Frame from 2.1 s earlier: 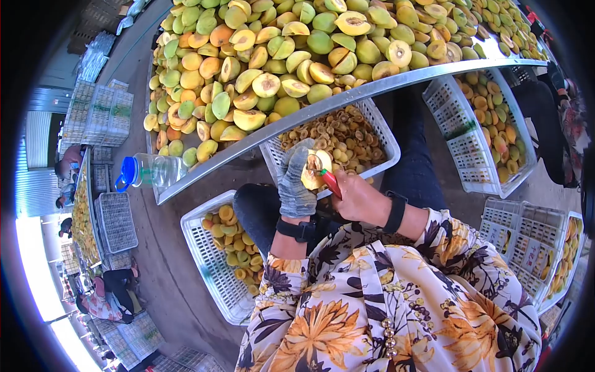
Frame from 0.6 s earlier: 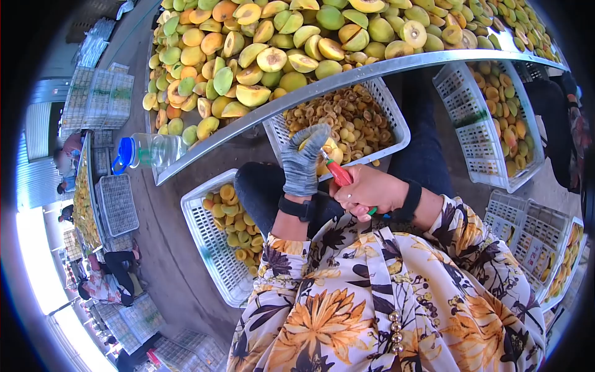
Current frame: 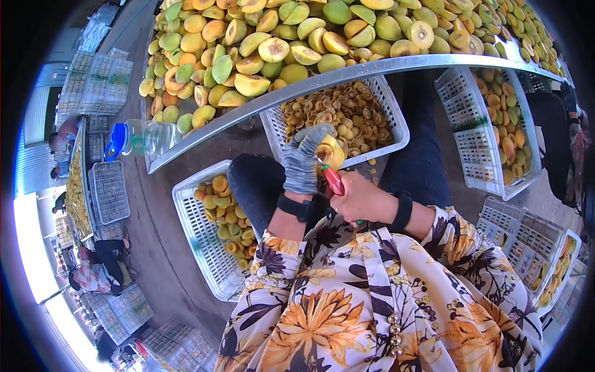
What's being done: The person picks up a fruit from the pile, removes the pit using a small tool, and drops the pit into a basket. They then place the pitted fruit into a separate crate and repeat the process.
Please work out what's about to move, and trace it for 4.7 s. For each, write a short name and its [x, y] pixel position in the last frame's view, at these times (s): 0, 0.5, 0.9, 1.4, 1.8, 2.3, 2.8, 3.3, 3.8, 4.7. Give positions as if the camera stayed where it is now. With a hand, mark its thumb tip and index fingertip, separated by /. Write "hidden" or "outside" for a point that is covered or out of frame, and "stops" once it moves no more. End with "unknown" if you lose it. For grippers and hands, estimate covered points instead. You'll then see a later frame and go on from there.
red-handled pitting tool: [332, 179] [330, 167] [347, 140] [352, 146] [356, 147] [360, 101] [344, 112] [335, 124] [327, 136] [326, 164]
yellow peach half: [330, 153] [326, 145] [293, 152] hidden hidden hidden hidden hidden hidden hidden
large yellow peach half: [251, 85] [251, 85] [251, 85] [251, 85] [251, 85] [259, 90] [299, 109] [304, 145] [292, 132] [305, 146]
left hand: [320, 130]/[325, 127] [314, 123]/[336, 127] [257, 132]/[290, 130] [230, 236]/[222, 231] [254, 91]/[232, 75] [276, 106]/[227, 72] [273, 124]/[269, 92] [259, 107]/[297, 104] [263, 124]/[282, 112] [298, 123]/[308, 116]
right hand: [331, 205]/[330, 197] [324, 199]/[320, 193] [343, 155]/[350, 149] [347, 157]/[357, 141] [352, 158]/[355, 141] [347, 113]/[350, 104] [310, 125]/[320, 117] [309, 143]/[319, 132] [322, 151]/[328, 124] [335, 179]/[337, 167]

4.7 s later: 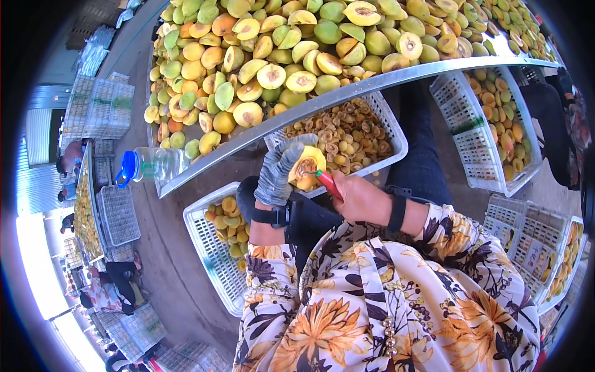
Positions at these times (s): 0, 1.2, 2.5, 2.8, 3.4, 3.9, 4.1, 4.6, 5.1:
red-handled pitting tool: [328, 182] [351, 131] [325, 181] [327, 185] [324, 193] [325, 195] [324, 190] stops
large yellow peach half: [307, 168] [318, 139] [304, 165] [313, 168] [313, 171] [315, 172] [310, 167] stops
left hand: [298, 148]/[308, 139] [280, 143]/[295, 127] [288, 147]/[298, 134] [302, 151]/[300, 140] [302, 154]/[298, 144] [303, 155]/[305, 146] [288, 150]/[295, 140] [293, 147]/[296, 143] [295, 147]/[300, 145]
right hand: [338, 196]/[338, 185] [329, 146]/[333, 148] [329, 197]/[327, 188] [330, 204]/[329, 199] [327, 219]/[326, 212] [329, 219]/[325, 211] [323, 219]/[319, 211] [320, 214]/[320, 209] [325, 207]/[324, 198]

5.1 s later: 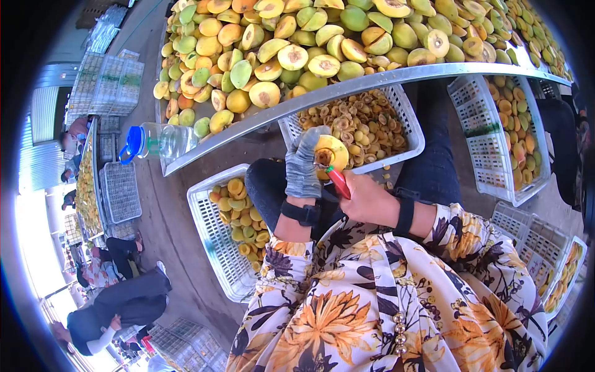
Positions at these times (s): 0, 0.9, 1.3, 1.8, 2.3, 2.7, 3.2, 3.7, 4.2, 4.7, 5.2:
red-handled pitting tool: [337, 180] [340, 179] [335, 171] [336, 178] [333, 178] [362, 136] [351, 156] [364, 164] [390, 158] [340, 109] [336, 157]
large yellow peach half: [330, 155] [333, 155] [326, 150] [332, 153] [327, 155] [303, 145] [283, 167] hidden hidden hidden hidden
yellow peach half: [265, 94] [265, 94] [265, 94] [265, 94] [265, 94] [265, 94] [265, 94] [265, 94] [269, 88] [306, 119] [300, 140]
left hand: [315, 132]/[320, 130] [322, 134]/[322, 128] [311, 127]/[318, 123] [320, 136]/[319, 129] [307, 133]/[322, 129] [274, 128]/[296, 123] [249, 154]/[273, 149] [240, 235]/[236, 232] [280, 89]/[247, 69] [290, 118]/[286, 96] [263, 125]/[287, 113]
right hand: [340, 197]/[339, 188] [342, 209]/[338, 202] [333, 203]/[331, 196] [340, 208]/[338, 202] [330, 208]/[327, 203] [345, 158]/[350, 149] [347, 173]/[354, 155] [359, 179]/[366, 159] [381, 172]/[386, 146] [314, 135]/[320, 103] [330, 175]/[335, 150]

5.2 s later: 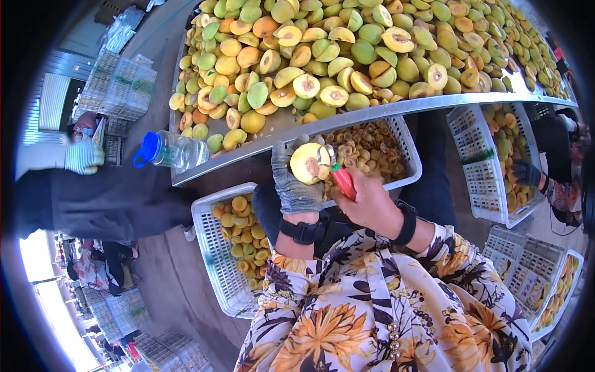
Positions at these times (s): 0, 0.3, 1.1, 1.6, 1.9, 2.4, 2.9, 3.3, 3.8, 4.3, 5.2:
red-handled pitting tool: [342, 179] [357, 163] [346, 181] [358, 181] [353, 189] [351, 197] [344, 199] [337, 202] [337, 200] stops
yellow peach half: [311, 163] [340, 189] [322, 162] [344, 161] [345, 167] [340, 175] [336, 176] [335, 177] [332, 178] [333, 177] [339, 174]
left hand: [279, 147]/[301, 138] [313, 135]/[348, 143] [299, 148]/[310, 140] [330, 149]/[330, 137] [335, 149]/[335, 139] [332, 150]/[338, 148] [326, 151]/[336, 150] [324, 150]/[331, 152] [320, 155]/[335, 158] [320, 149]/[338, 159] [316, 144]/[346, 154]
right hand: [336, 195]/[341, 174] [347, 183]/[357, 153] [341, 195]/[351, 188] [353, 194]/[360, 188] [351, 204]/[354, 194] [353, 210]/[353, 201] [345, 213]/[344, 207] [334, 224]/[334, 217] [333, 230]/[329, 224] [331, 230]/[327, 224] [334, 222]/[328, 218]

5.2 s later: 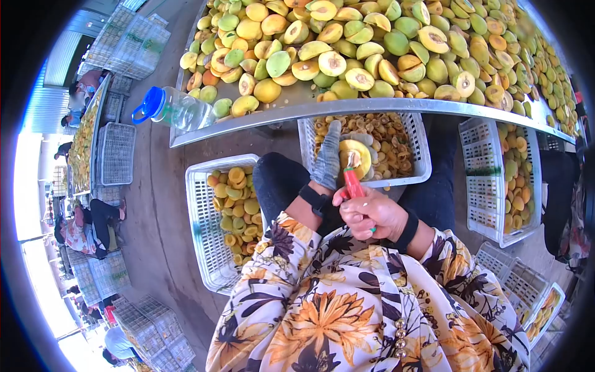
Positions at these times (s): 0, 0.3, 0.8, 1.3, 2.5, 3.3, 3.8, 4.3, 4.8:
red-handled pitting tool: [352, 182] [365, 162] [360, 168] [338, 168] [355, 186] [349, 176] [364, 168] [375, 174] [349, 157]
yellow peach half: [353, 159] [306, 163] hidden hidden hidden hidden hidden hidden hidden
yellow-green peach half: [244, 106] [244, 106] [244, 106] [284, 127] [346, 160] [341, 150] hidden hidden hidden
orange-yellow peach half: [268, 90] [268, 90] [268, 90] [268, 90] [268, 90] [268, 90] [268, 90] [263, 95] [329, 132]
left hand: [336, 123]/[365, 140] [282, 143]/[309, 145] [245, 114]/[221, 100] [253, 113]/[279, 105] [340, 140]/[344, 133] [326, 128]/[339, 127] [247, 139]/[234, 128] [271, 87]/[261, 79] [304, 112]/[326, 114]
right hand: [344, 209]/[339, 204] [365, 175]/[367, 170] [357, 183]/[366, 168] [331, 183]/[342, 165] [358, 199]/[358, 188] [346, 205]/[338, 202] [365, 177]/[370, 173] [369, 187]/[374, 174] [349, 169]/[354, 160]

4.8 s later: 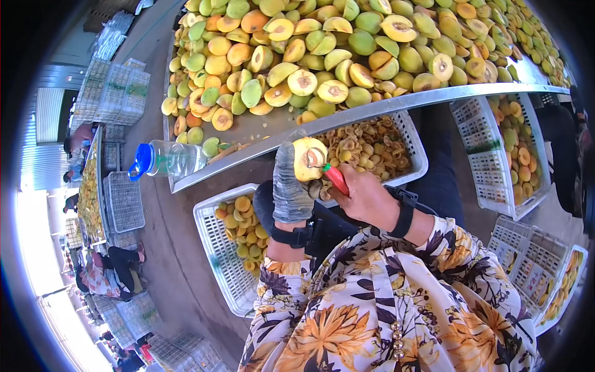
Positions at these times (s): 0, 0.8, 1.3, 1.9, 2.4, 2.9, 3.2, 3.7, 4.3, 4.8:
red-handled pitting tool: [335, 178] [335, 196] [334, 212] [325, 203] [362, 166] [377, 179] [369, 175] [351, 170] [364, 158] [356, 163]
orange-yellow peach half: [310, 158] [320, 175] [325, 191] [319, 176] [241, 239] hidden hidden hidden hidden hidden
small orange peach half: [222, 119] [222, 119] [222, 119] [222, 119] [222, 119] [224, 115] [224, 137] [320, 169] [344, 173] [332, 172]
peach pit with flesh: [311, 159] [318, 177] [318, 194] [312, 181] [346, 158] [364, 162] [355, 159] [339, 159] hidden hidden
left hand: [280, 146]/[303, 140] [303, 157]/[311, 151] [324, 170]/[335, 170] [301, 156]/[312, 153] [228, 223]/[227, 221] [238, 119]/[215, 104] [226, 138]/[222, 121] [336, 161]/[329, 157] [313, 157]/[334, 151] [301, 161]/[328, 157]
right hand: [336, 190]/[340, 180] [341, 210]/[341, 200] [339, 233]/[337, 225] [322, 229]/[318, 226] [364, 179]/[369, 167] [373, 194]/[381, 185] [369, 188]/[376, 181] [366, 180]/[367, 178] [345, 175]/[351, 160] [335, 170]/[337, 173]

